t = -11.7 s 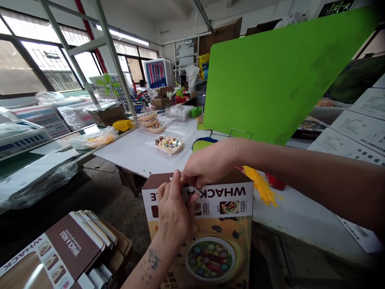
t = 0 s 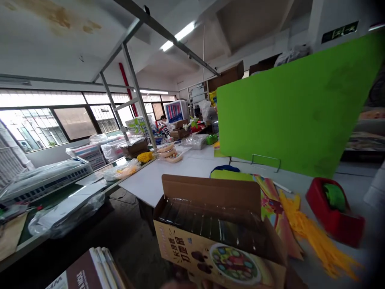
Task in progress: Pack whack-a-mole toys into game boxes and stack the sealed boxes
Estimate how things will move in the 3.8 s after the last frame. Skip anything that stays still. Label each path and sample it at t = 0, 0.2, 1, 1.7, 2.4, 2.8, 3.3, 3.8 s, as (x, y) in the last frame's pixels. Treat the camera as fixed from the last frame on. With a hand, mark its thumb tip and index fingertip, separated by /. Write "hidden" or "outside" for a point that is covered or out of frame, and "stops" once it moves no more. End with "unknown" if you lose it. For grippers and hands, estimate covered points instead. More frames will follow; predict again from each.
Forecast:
whack-a-mole game box: hidden (213, 260) (221, 255) (220, 252) (230, 264) (235, 272) (235, 285) (229, 281)
whack-a-mole toy in clear plastic tray: hidden (212, 238) (217, 232) (215, 227) outside outside outside outside

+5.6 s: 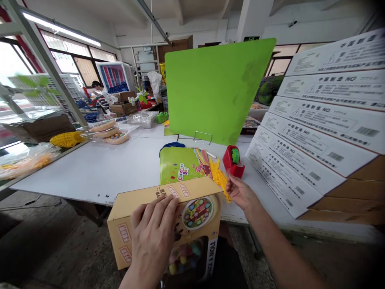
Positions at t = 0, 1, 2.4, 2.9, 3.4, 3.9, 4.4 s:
whack-a-mole game box: (168, 233) (184, 239) (172, 237) (181, 231) (183, 273) (164, 250) (169, 252)
whack-a-mole toy in clear plastic tray: (183, 257) hidden (181, 267) (175, 259) (169, 261) (162, 263) (165, 265)
yellow plastic handle strip: hidden hidden hidden hidden hidden (224, 179) (188, 218)
left hand: (173, 210)/(179, 197) (215, 246)/(219, 224) (158, 222)/(159, 202) (138, 251)/(131, 220) outside/(192, 230) (142, 231)/(152, 223) (155, 226)/(153, 228)

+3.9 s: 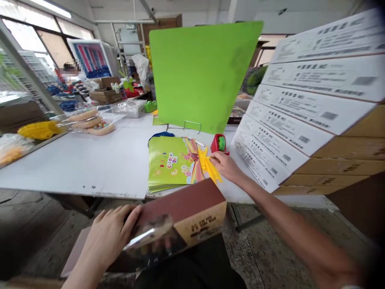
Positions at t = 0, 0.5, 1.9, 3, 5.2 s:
whack-a-mole game box: (153, 231) (157, 232) (165, 233) (166, 233) hidden
whack-a-mole toy in clear plastic tray: (152, 242) (153, 243) (149, 250) (153, 246) hidden
yellow plastic handle strip: (211, 165) (175, 200) (139, 218) hidden hidden
left hand: (131, 216)/(141, 209) (143, 211)/(142, 213) (120, 208)/(118, 191) (124, 208)/(125, 191) (255, 85)/(240, 80)
right hand: (212, 159)/(208, 161) (187, 197)/(177, 199) (142, 218)/(139, 216) (139, 221)/(142, 221) unknown

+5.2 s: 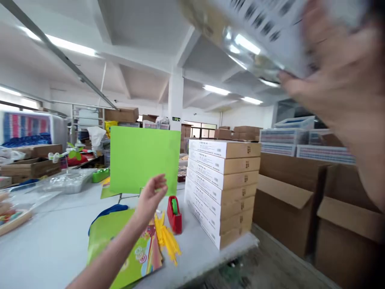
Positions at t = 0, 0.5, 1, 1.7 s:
whack-a-mole game box: hidden (228, 134) (220, 135) (225, 136)
left hand: (167, 183)/(164, 175) (153, 216)/(155, 211) (153, 243)/(157, 242) (154, 249)/(157, 249)

